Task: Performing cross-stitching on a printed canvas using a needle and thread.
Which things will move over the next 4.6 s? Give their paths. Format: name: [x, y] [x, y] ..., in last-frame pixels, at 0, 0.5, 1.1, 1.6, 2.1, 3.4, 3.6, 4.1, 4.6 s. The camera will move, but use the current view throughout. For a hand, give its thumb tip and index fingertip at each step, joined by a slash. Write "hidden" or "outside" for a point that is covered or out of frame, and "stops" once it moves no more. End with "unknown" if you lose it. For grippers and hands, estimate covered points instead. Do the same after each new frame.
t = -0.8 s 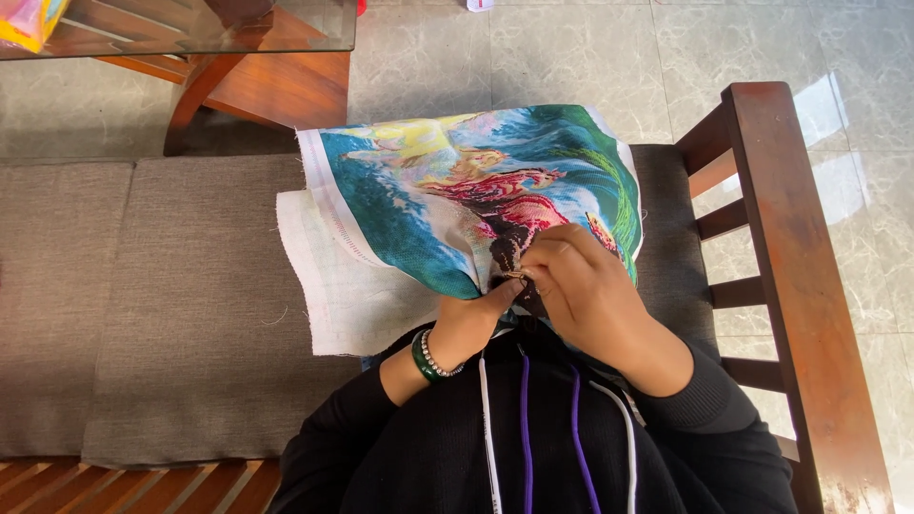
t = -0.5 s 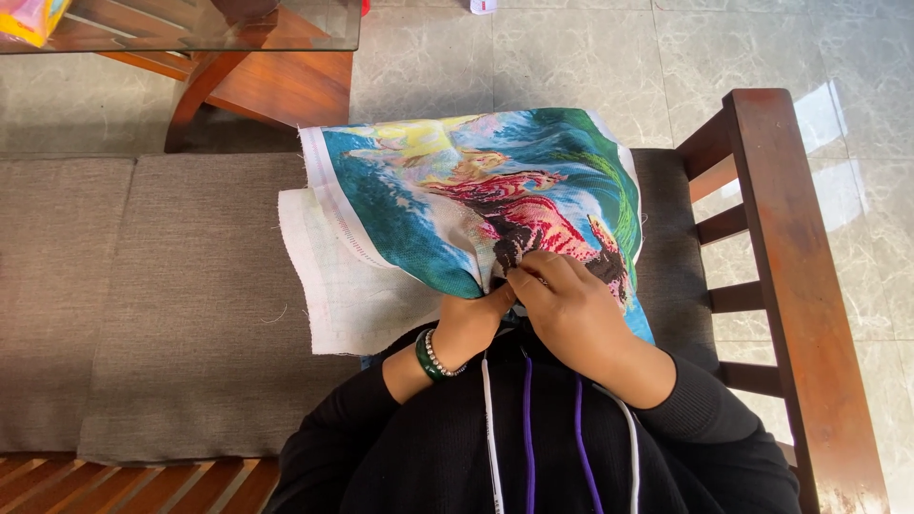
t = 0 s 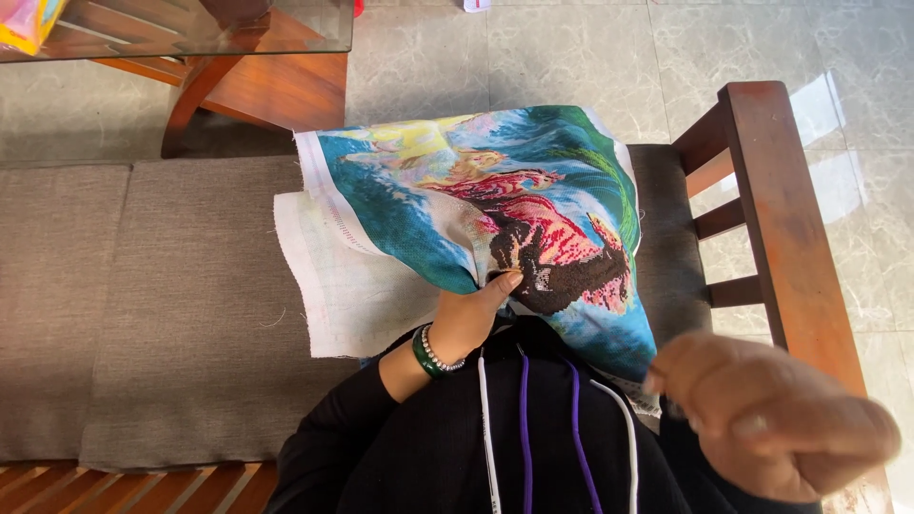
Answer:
needle with dark thread: [510, 277] [523, 275] [520, 275] [517, 277] [515, 276] [578, 230] [636, 271] [563, 276] [518, 279]
left hand: [519, 276]/[510, 248] [520, 283]/[492, 237] [511, 282]/[502, 244] [511, 276]/[503, 249] [509, 270]/[497, 235] [522, 284]/[481, 237] [511, 282]/[508, 255] [513, 281]/[485, 237] [520, 282]/[490, 237]
right hand: [751, 440]/[771, 435] [539, 280]/[534, 271] [535, 281]/[528, 278] [529, 277]/[526, 272] [526, 271]/[521, 277] [613, 242]/[600, 238] [738, 271]/[751, 272] [552, 312]/[538, 309] [535, 289]/[529, 283]

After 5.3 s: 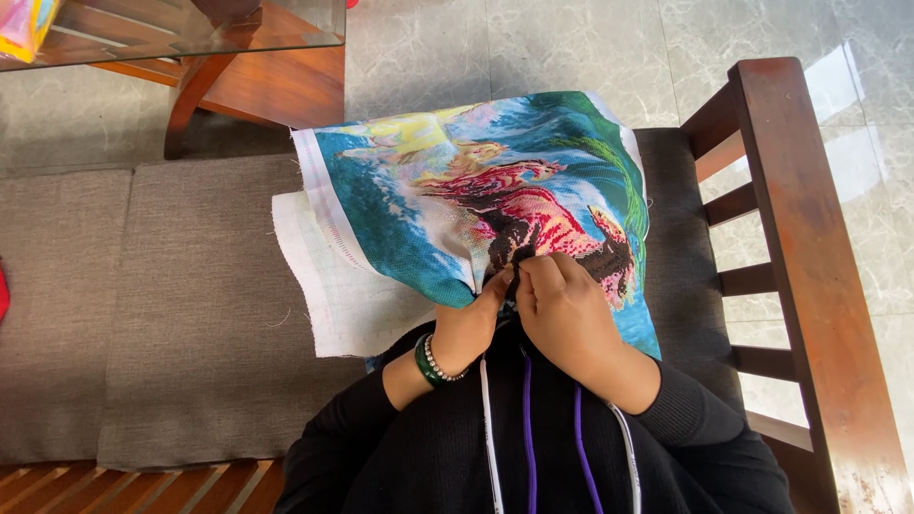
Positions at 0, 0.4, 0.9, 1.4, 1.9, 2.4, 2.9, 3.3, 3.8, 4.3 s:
needle with dark thread: [515, 270] [512, 267] [514, 269] [514, 276] [513, 278] [510, 276] [510, 275] [511, 276] [509, 270] [564, 221]
left hand: [504, 285]/[504, 243] [502, 273]/[499, 237] [509, 267]/[502, 244] [515, 269]/[504, 245] [508, 273]/[499, 248] [510, 272]/[502, 247] [510, 271]/[487, 238] [508, 273]/[497, 240] [508, 271]/[492, 232] [515, 279]/[497, 231]
right hand: [533, 272]/[530, 273] [524, 265]/[521, 262] [528, 266]/[522, 270] [526, 273]/[520, 275] [525, 271]/[518, 277] [524, 271]/[518, 277] [522, 275]/[520, 274] [519, 272]/[515, 278] [519, 267]/[519, 268] [517, 262]/[494, 256]

